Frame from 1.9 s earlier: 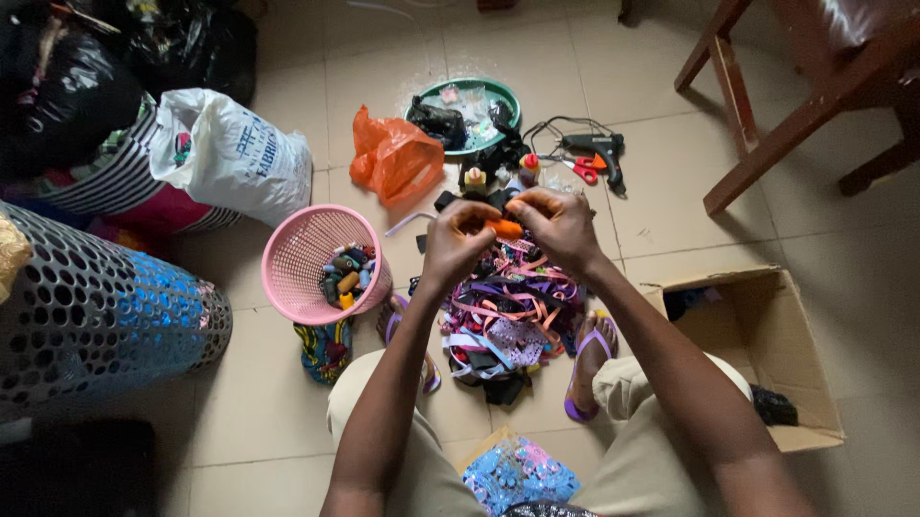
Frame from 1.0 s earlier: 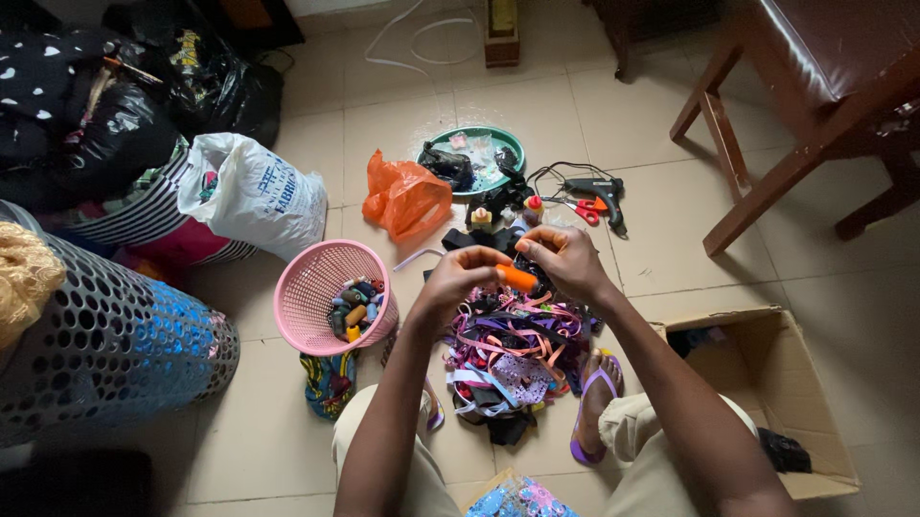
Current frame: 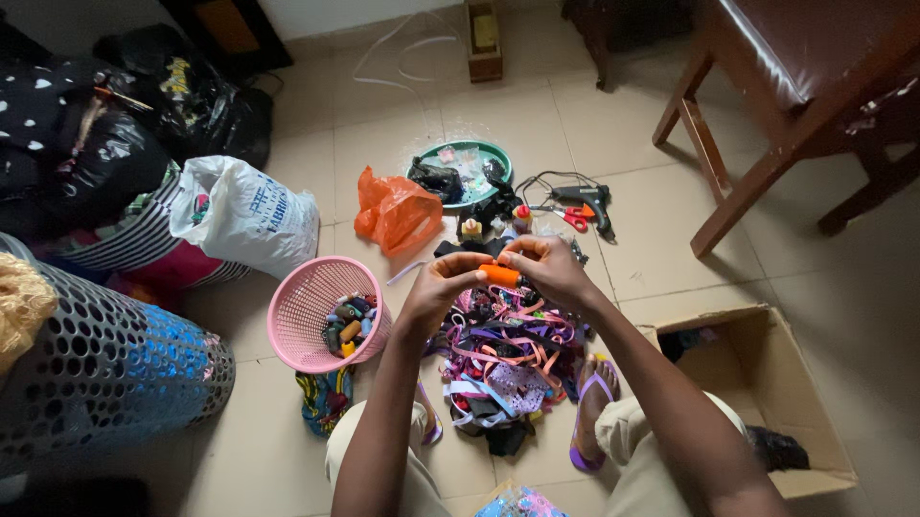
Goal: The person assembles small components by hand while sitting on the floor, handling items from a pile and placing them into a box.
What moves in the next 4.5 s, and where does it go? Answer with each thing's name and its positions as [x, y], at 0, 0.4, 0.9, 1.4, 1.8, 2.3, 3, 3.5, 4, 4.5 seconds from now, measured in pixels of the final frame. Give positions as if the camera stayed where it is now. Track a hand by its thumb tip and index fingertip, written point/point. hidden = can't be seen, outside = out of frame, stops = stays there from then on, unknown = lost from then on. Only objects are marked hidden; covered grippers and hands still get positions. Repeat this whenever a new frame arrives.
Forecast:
orange thread spool: [500, 274] [476, 247] [486, 247] [483, 267] [473, 237] [491, 263] [500, 272] [474, 251] [476, 241] [491, 278]
left hand: [482, 274]/[489, 261] [462, 251]/[463, 240] [463, 252]/[472, 238] [469, 264]/[473, 248] [456, 240]/[460, 225] [474, 263]/[481, 249] [486, 268]/[493, 256] [463, 254]/[461, 243] [455, 246]/[461, 235] [478, 274]/[481, 261]
right hand: [505, 259]/[503, 260] [478, 268]/[474, 269] [495, 252]/[487, 253] [488, 240]/[485, 242] [477, 265]/[475, 264] [494, 240]/[493, 243] [503, 245]/[500, 244] [480, 268]/[479, 268] [492, 263]/[488, 262] [499, 259]/[494, 261]

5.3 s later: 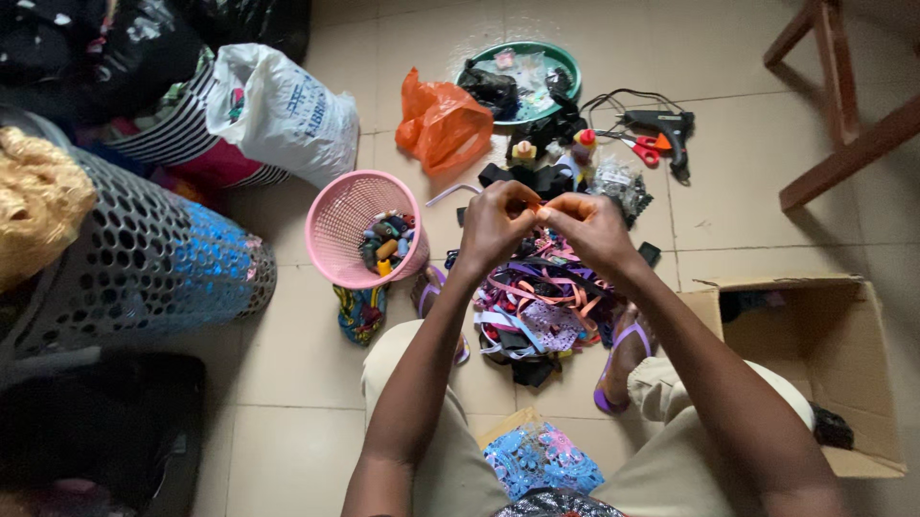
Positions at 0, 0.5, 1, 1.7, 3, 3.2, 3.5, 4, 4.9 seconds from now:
orange thread spool: [533, 211] [552, 206] [554, 166] [564, 204] [536, 182] [533, 182] [532, 184] [517, 189] [540, 188]
left hand: [536, 210]/[531, 200] [527, 204]/[537, 187] [541, 177]/[535, 169] [553, 205]/[555, 184] [516, 173]/[529, 175] [509, 171]/[526, 178] [506, 167]/[530, 180] [495, 172]/[522, 197] [551, 185]/[530, 196]
right hand: [540, 212]/[535, 217] [569, 193]/[555, 198] [551, 188]/[543, 190] [568, 191]/[564, 195] [549, 194]/[548, 193] [552, 188]/[549, 191] [553, 187]/[545, 191] [536, 189]/[533, 194] [564, 171]/[553, 169]

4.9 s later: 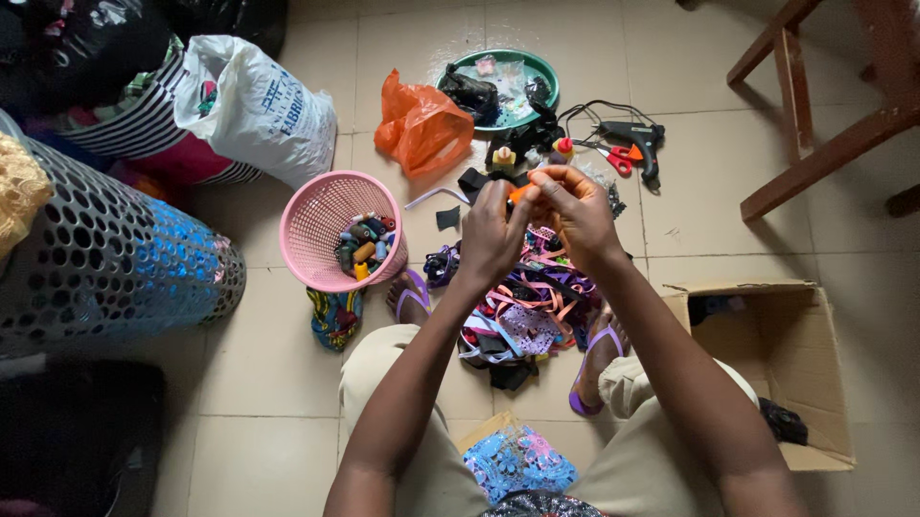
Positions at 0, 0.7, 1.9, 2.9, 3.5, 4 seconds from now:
orange thread spool: [522, 194] [505, 203] [520, 169] [359, 232] stops
left hand: [532, 191]/[512, 201] [489, 182]/[503, 213] [393, 152]/[448, 195] [304, 175]/[322, 174] [457, 212]/[443, 199] [469, 220]/[458, 206]
right hand: [544, 178]/[534, 175] [502, 211]/[506, 193] [524, 178]/[509, 160] [435, 230]/[430, 225] [519, 329]/[524, 326] [450, 268]/[454, 270]

